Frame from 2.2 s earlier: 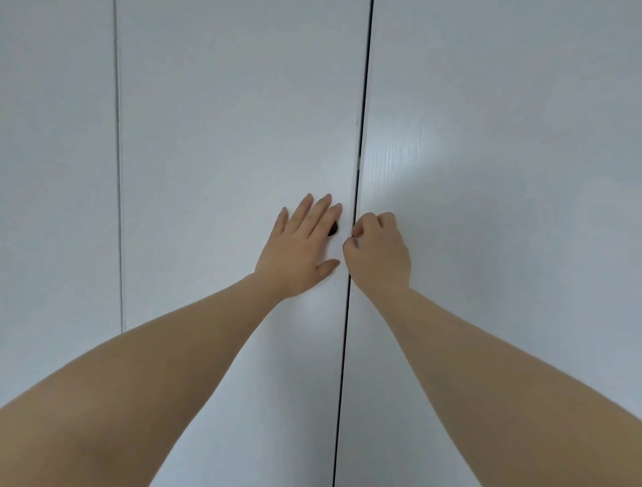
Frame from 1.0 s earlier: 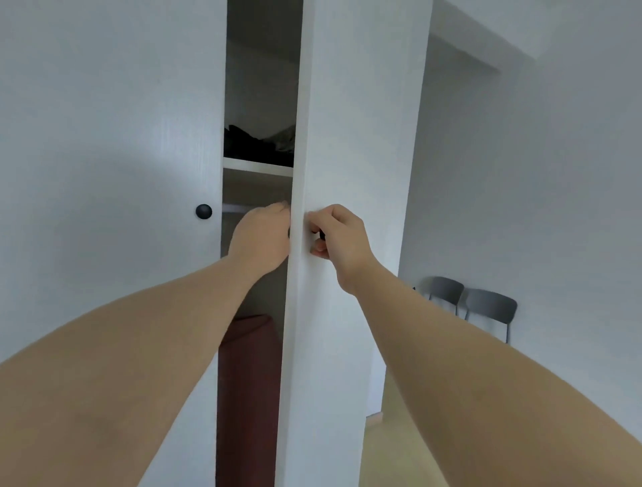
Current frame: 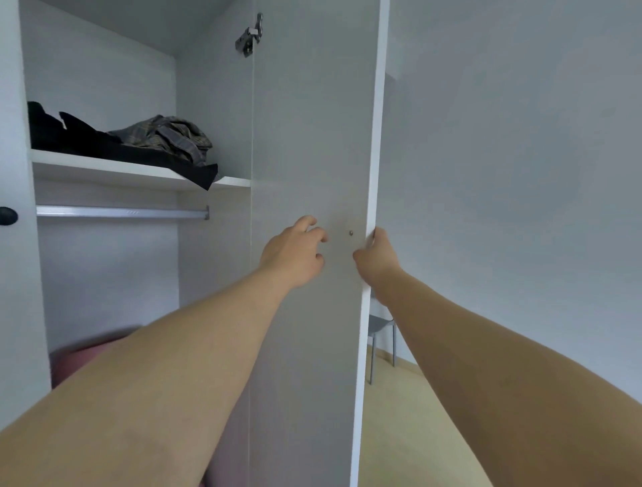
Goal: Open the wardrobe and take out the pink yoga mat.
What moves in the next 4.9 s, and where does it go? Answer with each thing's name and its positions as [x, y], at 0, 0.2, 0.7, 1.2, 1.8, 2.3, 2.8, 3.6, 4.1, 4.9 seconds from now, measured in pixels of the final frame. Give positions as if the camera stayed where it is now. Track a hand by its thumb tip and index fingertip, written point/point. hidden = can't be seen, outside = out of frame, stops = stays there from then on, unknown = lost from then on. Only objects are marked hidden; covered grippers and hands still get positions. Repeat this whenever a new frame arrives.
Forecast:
white wardrobe door with black knob: [313, 201] [323, 208] [279, 319] stops
pink yoga mat: [80, 363] [80, 363] [80, 363] [80, 363] [80, 363] [80, 363] [152, 321] [163, 336] [161, 353] [163, 368]
left hand: [317, 249]/[326, 231] [314, 252]/[323, 236] [282, 256]/[291, 242] [197, 301]/[208, 285] [157, 355]/[163, 344] [141, 365]/[138, 358] [140, 358]/[125, 330] [171, 372]/[162, 356] [171, 387]/[165, 367] [99, 417]/[80, 421]
right hand: [363, 255]/[361, 244] [361, 251]/[377, 244] [316, 263]/[326, 254] [229, 303]/[243, 295] [188, 348]/[194, 344] [182, 351]/[187, 352] [184, 363]/[184, 364] [195, 365]/[200, 347] [174, 383]/[168, 373] [203, 394]/[194, 384]

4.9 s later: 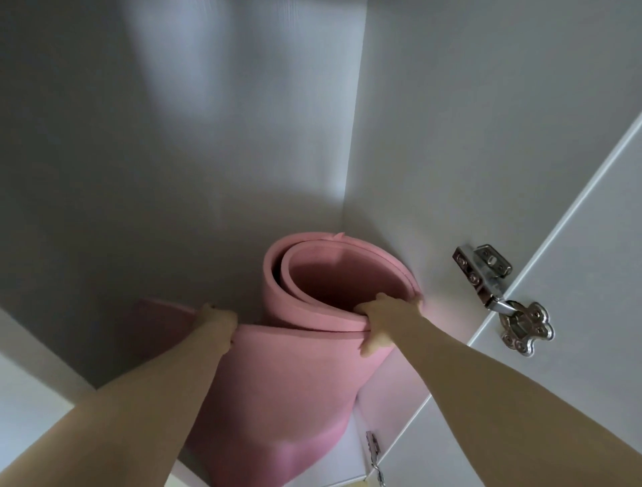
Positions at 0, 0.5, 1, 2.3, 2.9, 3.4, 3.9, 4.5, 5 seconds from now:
pink yoga mat: [296, 362] [311, 349] [315, 362] outside outside outside outside outside hidden
left hand: [234, 315]/[218, 305] [291, 232]/[280, 232] [306, 295]/[295, 267] [288, 426]/[265, 388] outside outside outside outside outside
right hand: [363, 354]/[351, 320] [383, 330]/[345, 325] [380, 334]/[346, 335] [403, 419]/[410, 344] outside outside outside outside outside

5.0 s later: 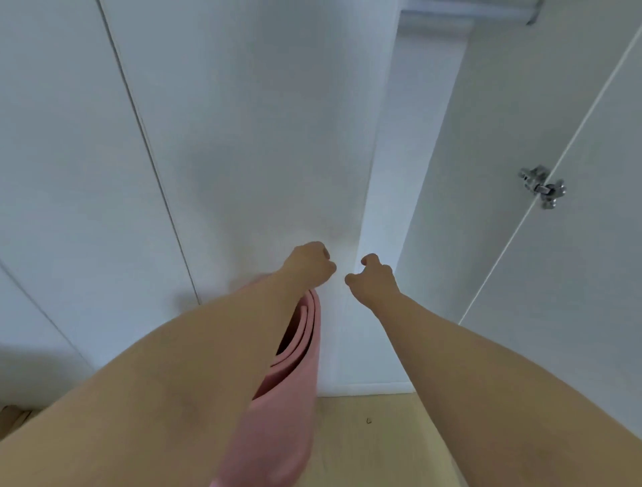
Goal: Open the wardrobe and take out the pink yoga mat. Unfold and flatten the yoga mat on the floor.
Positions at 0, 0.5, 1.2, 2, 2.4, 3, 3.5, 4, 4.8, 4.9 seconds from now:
white wardrobe door with black knob: [582, 251] [582, 251] outside outside outside outside outside [358, 241] stops
left hand: [327, 264]/[326, 257] [592, 142]/[606, 146] outside outside outside [376, 3]/outside [400, 37]/outside [363, 63]/outside [300, 243]/[306, 219] [293, 276]/[299, 254]
right hand: [351, 275]/[363, 261] outside outside outside outside outside outside outside/[431, 9] [320, 248]/[330, 252] [317, 280]/[320, 285]

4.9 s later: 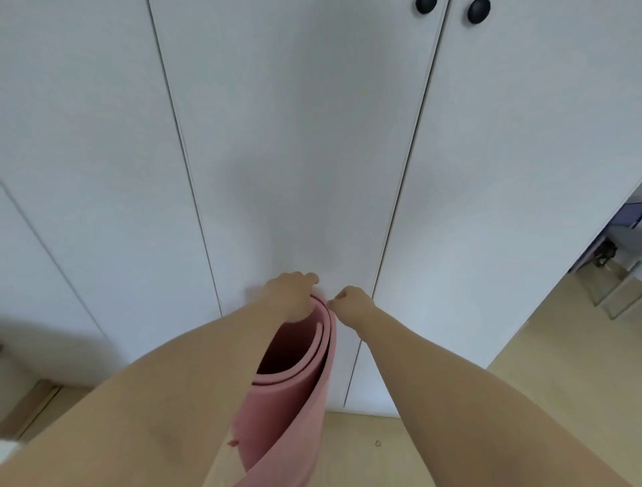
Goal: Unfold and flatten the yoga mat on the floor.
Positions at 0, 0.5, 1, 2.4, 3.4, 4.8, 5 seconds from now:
pink yoga mat: [289, 392] [271, 412] [263, 405] [260, 396] [284, 410] outside outside
left hand: [307, 298]/[315, 275] [303, 401]/[291, 360] [265, 400]/[287, 365] [244, 359]/[238, 336] [267, 401]/[278, 377] [566, 428]/[593, 397] outside
right hand: [330, 304]/[332, 310] [333, 395]/[310, 347] [299, 391]/[303, 360] [315, 391]/[299, 382] [305, 422]/[319, 407] [627, 463]/[639, 449] outside

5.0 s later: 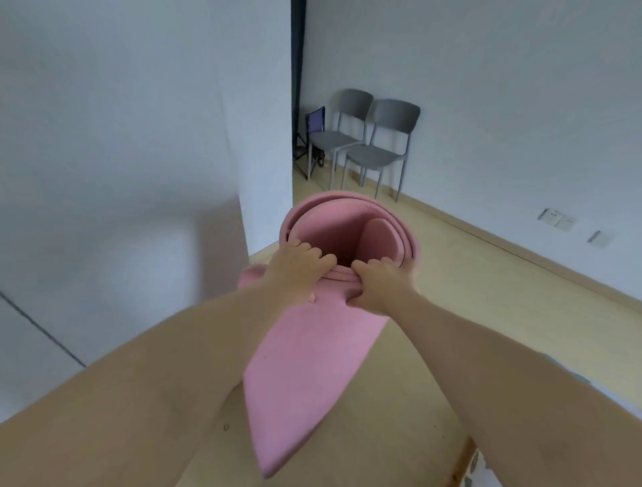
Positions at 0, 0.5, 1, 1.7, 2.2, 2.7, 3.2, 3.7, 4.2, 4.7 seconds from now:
pink yoga mat: [321, 321] [395, 245] [494, 225] [587, 209] outside outside outside outside outside outside
left hand: [316, 291]/[324, 259] [398, 216]/[408, 195] [504, 199]/[518, 185] [594, 196]/[604, 187] outside outside outside outside outside outside
right hand: [351, 295]/[359, 279] [427, 223]/[431, 214] [531, 209]/[538, 203] [620, 203]/[627, 198] outside outside outside outside outside outside

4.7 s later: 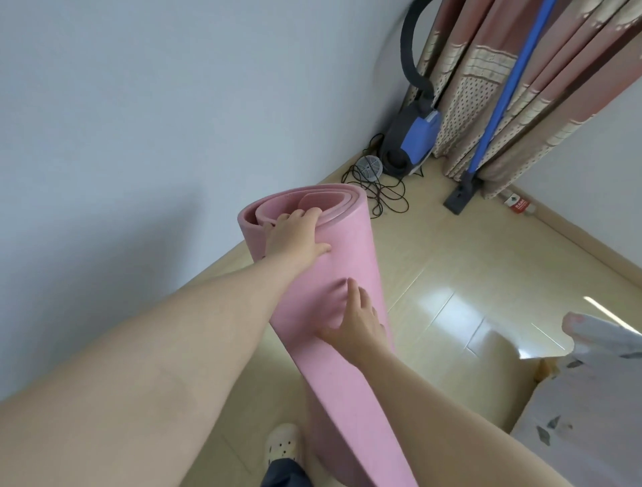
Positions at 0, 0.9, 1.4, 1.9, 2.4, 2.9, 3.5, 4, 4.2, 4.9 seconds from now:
pink yoga mat: [326, 316] [294, 343] [293, 342] [300, 333] [328, 323] [319, 343] [316, 353] [316, 360] [326, 359] [347, 388]
left hand: [330, 240]/[317, 211] [274, 297]/[245, 279] [297, 323]/[290, 327] [327, 304]/[324, 287] [335, 325]/[347, 320] [321, 374]/[318, 363] [296, 404]/[256, 391] [285, 403]/[246, 414] [298, 398]/[268, 413] [349, 459]/[335, 432]
right hand: [313, 326]/[349, 275] [312, 329]/[311, 324] [308, 346]/[308, 336] [341, 331]/[346, 317] [368, 351]/[372, 340] [361, 397]/[363, 386] [344, 443]/[362, 450] [349, 440]/[351, 465] [364, 430]/[371, 450] [382, 486]/[395, 480]

